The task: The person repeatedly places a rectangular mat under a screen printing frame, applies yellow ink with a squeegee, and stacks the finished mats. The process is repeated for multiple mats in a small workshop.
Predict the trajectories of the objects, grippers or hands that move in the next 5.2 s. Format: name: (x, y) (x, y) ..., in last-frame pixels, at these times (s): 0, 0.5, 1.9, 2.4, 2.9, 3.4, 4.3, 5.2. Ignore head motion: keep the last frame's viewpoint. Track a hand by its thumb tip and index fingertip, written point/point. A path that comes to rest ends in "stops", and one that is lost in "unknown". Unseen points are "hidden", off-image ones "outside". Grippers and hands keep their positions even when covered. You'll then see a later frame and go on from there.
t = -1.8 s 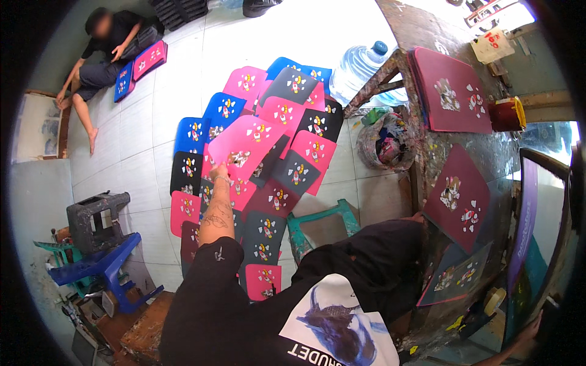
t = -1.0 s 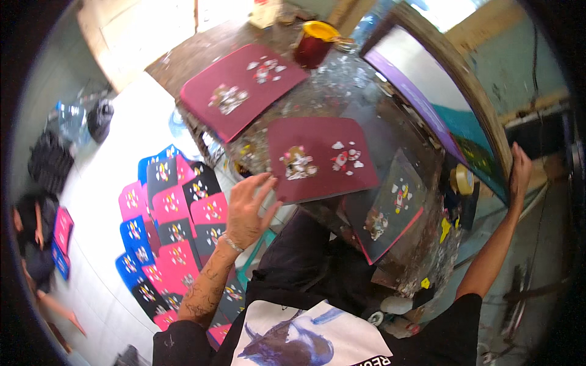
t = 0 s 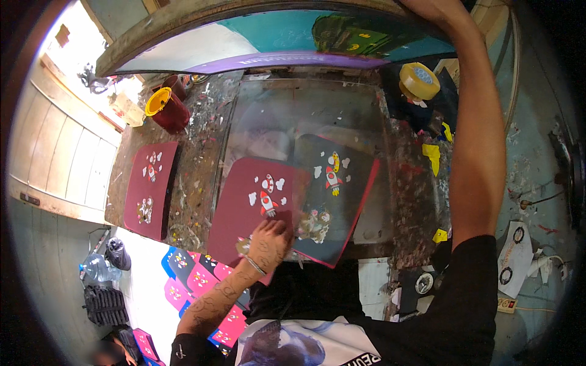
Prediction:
maroon printed mat: (256, 209) (288, 224) (320, 198) (318, 199) (319, 200) (319, 199) (319, 199) (315, 247)
wooden screen printing frame: (279, 37) (284, 40) (289, 34) (284, 35) (285, 35) (286, 36) (281, 37) (287, 152)
left hand: (290, 239)/(288, 235) (287, 244)/(284, 208) (282, 223)/(284, 183) stops
right hand: outside outside outside outside outside outside outside (339, 225)/(341, 206)

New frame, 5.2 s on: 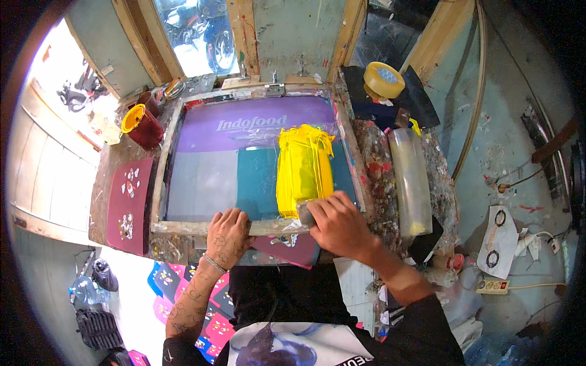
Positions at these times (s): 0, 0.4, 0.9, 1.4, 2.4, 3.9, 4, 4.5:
maroon printed mat: (288, 249) (288, 249) (288, 249) (288, 249) (288, 249) (202, 237) (187, 272) (210, 332)
wooden screen printing frame: (256, 160) (255, 162) (257, 161) (257, 162) (259, 165) (260, 66) (272, 67) (261, 67)
small squeegee: (308, 213) (310, 203) (307, 142) (297, 177) (308, 192) hidden hidden hidden
left hand: (251, 240)/(245, 224) (254, 241)/(248, 226) (255, 243)/(248, 228) (255, 243)/(249, 227) (257, 244)/(251, 229) (208, 264)/(210, 266) (187, 293)/(190, 293) (224, 349)/(227, 351)
right hand: (311, 226)/(312, 207) (316, 210)/(314, 198) (309, 147)/(310, 139) (302, 179)/(300, 174) (311, 195)/(310, 188) (373, 3)/outside (388, 8)/outside unknown

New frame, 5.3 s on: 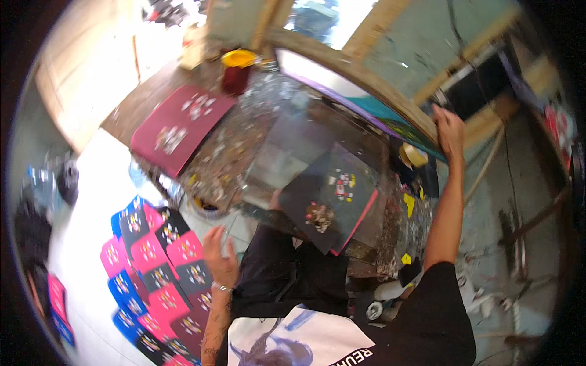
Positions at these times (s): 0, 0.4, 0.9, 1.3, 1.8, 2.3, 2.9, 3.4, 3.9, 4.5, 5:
dark grey printed mat: (328, 199) (330, 205) (338, 204) (342, 202) (346, 201) (351, 200) (359, 197) (362, 195) (369, 191) (401, 194) (401, 194)
wooden screen printing frame: (357, 96) (387, 102) (407, 107) (399, 103) (395, 103) (397, 103) (395, 103) (391, 102) (389, 101) (391, 102) (360, 147)
clear plastic alignment film: (343, 194) (343, 194) (343, 194) (343, 194) (343, 194) (343, 194) (343, 194) (343, 194) (343, 194) (361, 198) (437, 212)
left hand: (229, 244)/(223, 233) (295, 214)/(300, 184) (300, 220)/(306, 189) (299, 222)/(306, 189) (300, 222)/(305, 188) (299, 221)/(306, 188) (301, 220)/(307, 188) (298, 220)/(307, 188) (298, 222)/(308, 185) (346, 229)/(347, 203) (318, 187)/(329, 166)
right hand: (434, 110)/(435, 115) (435, 94)/(438, 108) (442, 90)/(446, 110) (440, 87)/(443, 108) (440, 89)/(444, 109) (440, 90)/(445, 114) (440, 91)/(446, 114) (438, 91)/(446, 113) (439, 90)/(445, 112) (441, 92)/(448, 115) (384, 191)/(395, 182)

